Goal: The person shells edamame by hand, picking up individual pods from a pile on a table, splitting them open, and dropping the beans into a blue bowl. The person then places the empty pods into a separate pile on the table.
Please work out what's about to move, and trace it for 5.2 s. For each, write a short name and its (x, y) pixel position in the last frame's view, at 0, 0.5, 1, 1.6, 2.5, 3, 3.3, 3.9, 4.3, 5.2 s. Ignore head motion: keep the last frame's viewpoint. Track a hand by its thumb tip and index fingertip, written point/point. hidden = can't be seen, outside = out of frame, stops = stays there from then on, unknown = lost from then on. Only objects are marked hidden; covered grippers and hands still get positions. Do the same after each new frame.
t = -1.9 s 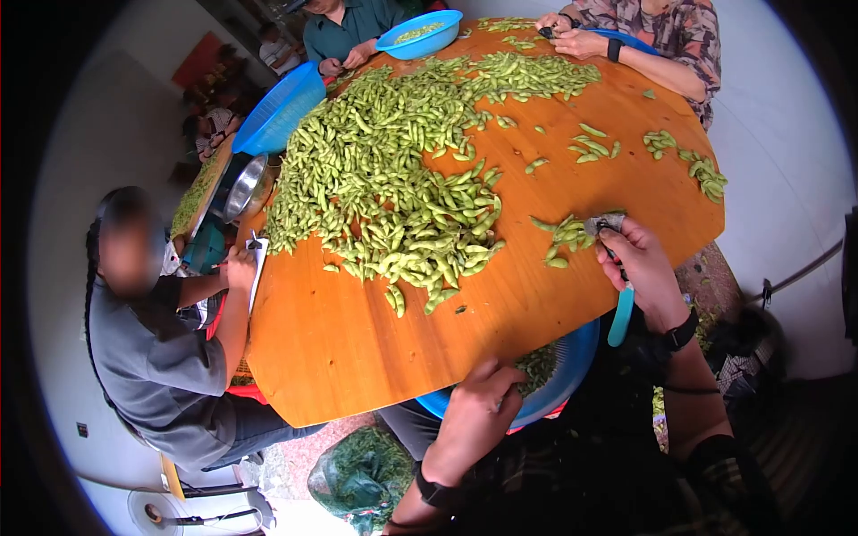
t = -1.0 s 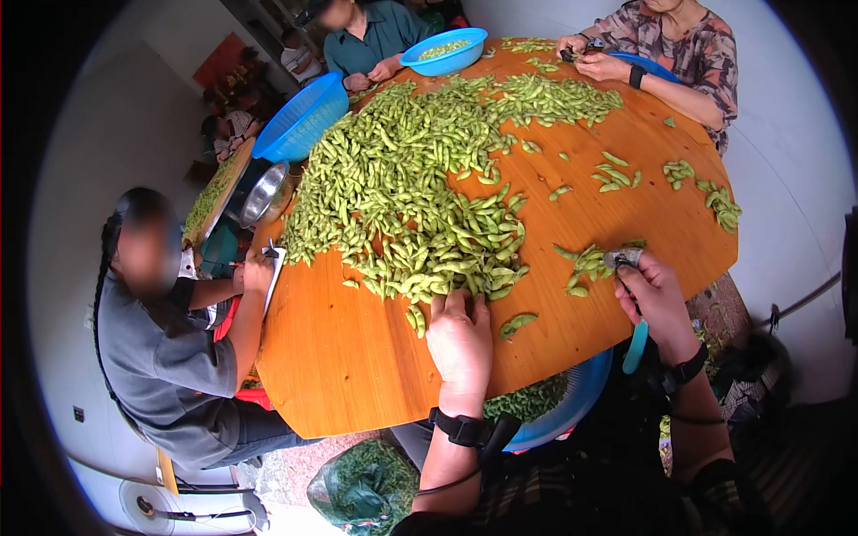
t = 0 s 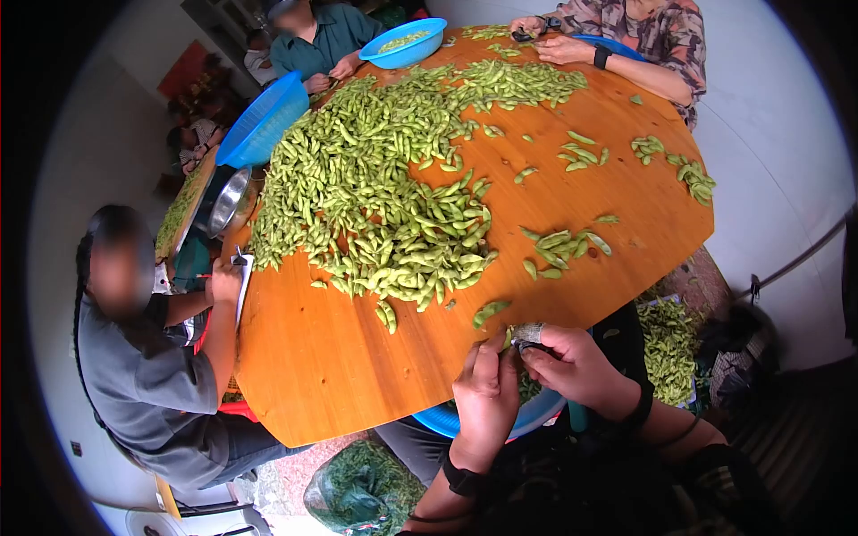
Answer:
teal-handled shelling tool: (566, 379) (568, 373) (552, 378) (544, 380) (562, 358) (564, 358) (555, 367) (540, 366) (528, 370) (503, 364)
green edamame pod: (508, 338) (496, 340) (490, 337) (479, 342) (506, 337) (510, 345) (507, 344) (496, 342) (491, 346) (470, 340)
left hand: (509, 353)/(503, 332) (481, 339)/(492, 322) (478, 343)/(493, 330) (488, 339)/(493, 338) (510, 351)/(502, 348) (512, 358)/(494, 355) (506, 353)/(507, 355) (478, 337)/(488, 349) (490, 344)/(491, 346) (466, 339)/(480, 342)
right hand: (525, 354)/(520, 357) (522, 349)/(514, 356) (515, 349)/(501, 338) (506, 354)/(490, 334) (511, 344)/(517, 335) (516, 351)/(527, 348) (513, 348)/(525, 349) (504, 355)/(511, 342) (512, 363)/(514, 354) (487, 355)/(490, 350)

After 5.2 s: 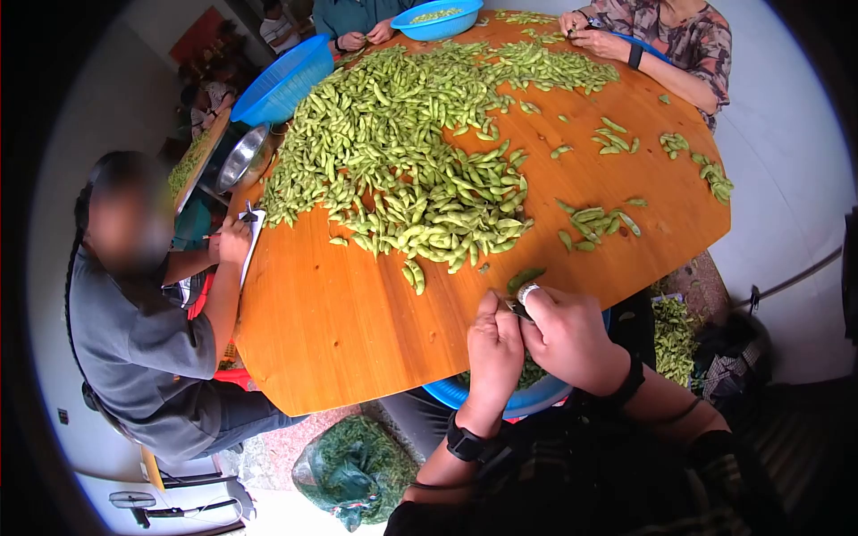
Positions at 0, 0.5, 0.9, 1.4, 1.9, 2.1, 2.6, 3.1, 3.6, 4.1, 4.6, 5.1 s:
teal-handled shelling tool: (543, 328) (525, 318) (569, 278) (636, 232) (589, 323) (590, 327) (606, 337) (617, 331) (614, 341) (608, 349) stops
green edamame pod: (508, 303) (490, 295) hidden hidden hidden hidden hidden hidden hidden hidden hidden hidden
green edamame pod: hidden hidden hidden hidden (509, 266) (521, 278) (538, 294) (547, 285) (543, 286) (544, 296) stops
left hand: (503, 303)/(516, 307) (488, 295)/(501, 306) (486, 323)/(489, 314) (462, 258)/(457, 250) (512, 284)/(506, 274) (523, 299)/(509, 265) (543, 311)/(538, 290) (541, 305)/(540, 274) (538, 306)/(536, 281) (534, 304)/(541, 284) (541, 303)/(539, 294) (543, 308)/(542, 292)
right hand: (526, 318)/(532, 312) (507, 304)/(514, 294) (553, 267)/(561, 261) (610, 214)/(619, 205) (542, 281)/(536, 290) (544, 288)/(547, 307) (558, 302)/(546, 304) (570, 289)/(569, 306) (566, 303)/(569, 321) (566, 304)/(559, 315) (564, 314)/(561, 319) (563, 314)/(550, 307)

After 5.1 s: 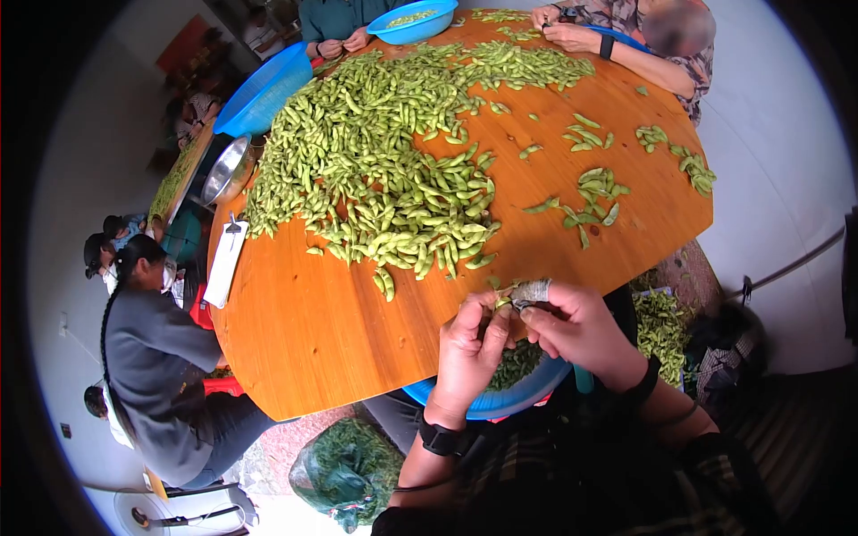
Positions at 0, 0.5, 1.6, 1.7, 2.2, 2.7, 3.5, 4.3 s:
teal-handled shelling tool: (571, 352) (564, 345) (565, 367) (566, 364) (568, 361) (555, 361) (562, 349) (568, 355)
green edamame pod: (504, 303) (499, 293) (502, 316) (503, 312) (501, 315) (493, 317) (491, 311) hidden
left hand: (507, 312)/(505, 296) (494, 306)/(499, 301) (494, 332)/(497, 308) (493, 336)/(498, 306) (496, 334)/(501, 315) (500, 336)/(483, 330) (483, 320)/(469, 290) (479, 317)/(472, 307)
right hand: (525, 319)/(512, 312) (518, 313)/(506, 294) (526, 318)/(513, 321) (526, 318)/(513, 321) (526, 319)/(510, 316) (513, 325)/(501, 322) (515, 309)/(504, 308) (524, 314)/(521, 327)

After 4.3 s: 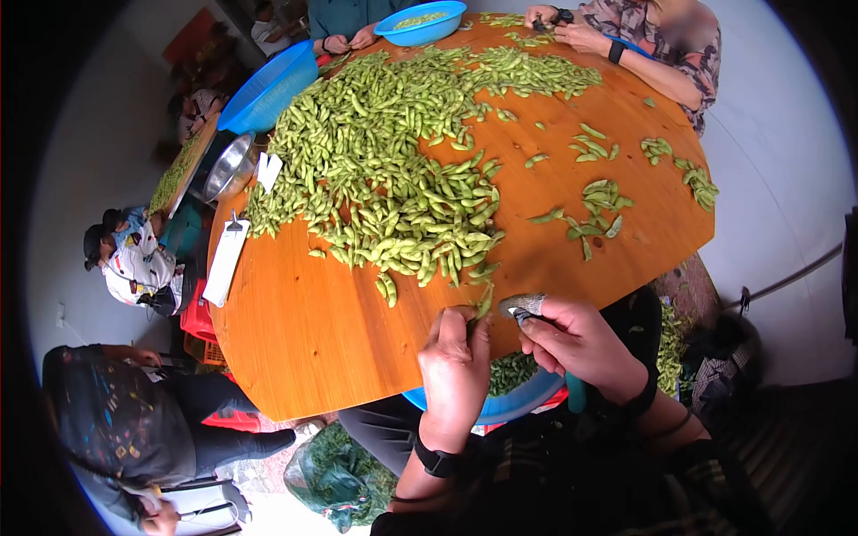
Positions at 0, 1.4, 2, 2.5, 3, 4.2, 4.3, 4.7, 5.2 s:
teal-handled shelling tool: (568, 367) (576, 369) (580, 360) (564, 371) (550, 379) (586, 349) (590, 342) (601, 344) (575, 358)
green edamame pod: (484, 303) (511, 310) (508, 310) (497, 314) (491, 316) (508, 304) (510, 298) (504, 298) (522, 297)
left hand: (482, 326)/(475, 317) (508, 328)/(508, 318) (491, 310)/(500, 299) (488, 314)/(486, 311) (480, 325)/(485, 309) (492, 325)/(495, 309) (486, 322)/(491, 303) (481, 315)/(479, 287) (502, 305)/(509, 283)
right hand: (526, 325)/(523, 338) (534, 324)/(530, 336) (532, 319)/(527, 328) (522, 328)/(514, 331) (513, 330)/(499, 324) (538, 309)/(527, 310) (546, 301)/(535, 297) (567, 289)/(550, 262) (535, 317)/(531, 306)

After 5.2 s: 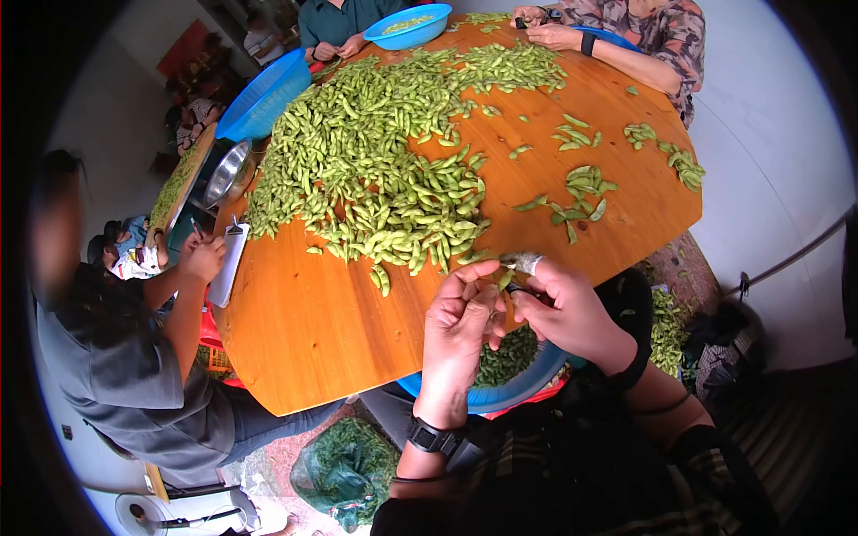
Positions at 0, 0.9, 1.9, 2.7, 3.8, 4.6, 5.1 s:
teal-handled shelling tool: (560, 335) (578, 328) (578, 342) (582, 337) (578, 341) (570, 339) (572, 336)
left hand: (485, 285)/(492, 264) (502, 295)/(493, 282) (517, 304)/(493, 268) (519, 292)/(514, 265) (511, 303)/(509, 270) (500, 294)/(507, 273) (507, 288)/(507, 273)
right hand: (518, 296)/(515, 286) (537, 286)/(531, 285) (539, 293)/(520, 296) (541, 291)/(534, 303) (534, 299)/(533, 311) (530, 292)/(523, 299) (526, 296)/(516, 299)

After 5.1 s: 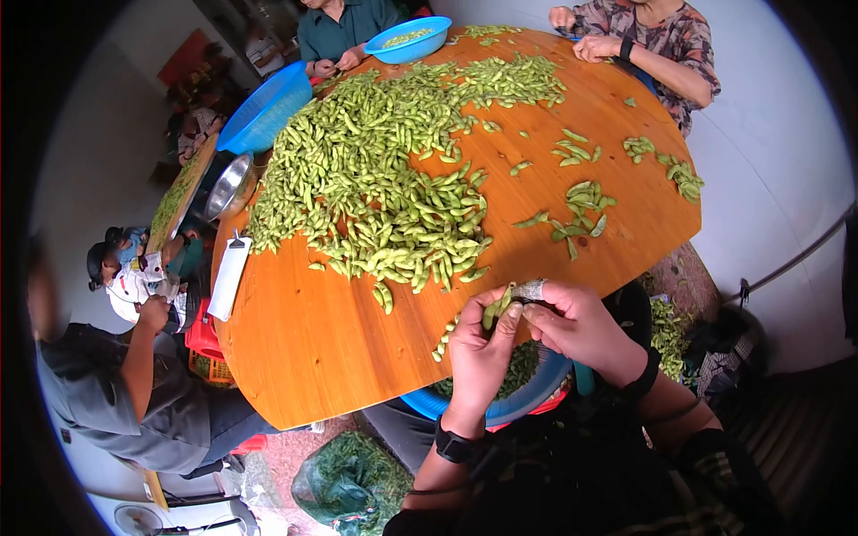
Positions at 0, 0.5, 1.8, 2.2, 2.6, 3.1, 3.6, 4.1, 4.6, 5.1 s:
teal-handled shelling tool: (574, 352) (561, 364) (626, 288) (640, 274) (640, 274) (641, 274) (611, 315) (565, 347) (564, 349) (557, 346)
green edamame pod: hidden hidden hidden hidden hidden hidden (476, 278) (493, 303) (497, 306) (490, 302)
handful of shelled beans: (445, 339) (445, 339) (445, 339) (458, 321) hidden hidden hidden hidden hidden hidden
left hand: (509, 306)/(509, 291) (493, 320)/(496, 304) (430, 313)/(437, 308) (480, 328)/(457, 316) (524, 349)/(515, 351) (462, 264)/(464, 230) (484, 290)/(477, 282) (497, 319)/(490, 302) (497, 317)/(497, 308) (491, 306)/(491, 289)
right hand: (528, 313)/(519, 316) (524, 324)/(511, 311) (607, 231)/(596, 222) (626, 216)/(620, 220) (629, 219)/(621, 219) (629, 220)/(620, 219) (578, 277)/(564, 272) (516, 317)/(515, 327) (519, 316)/(512, 321) (513, 315)/(501, 309)

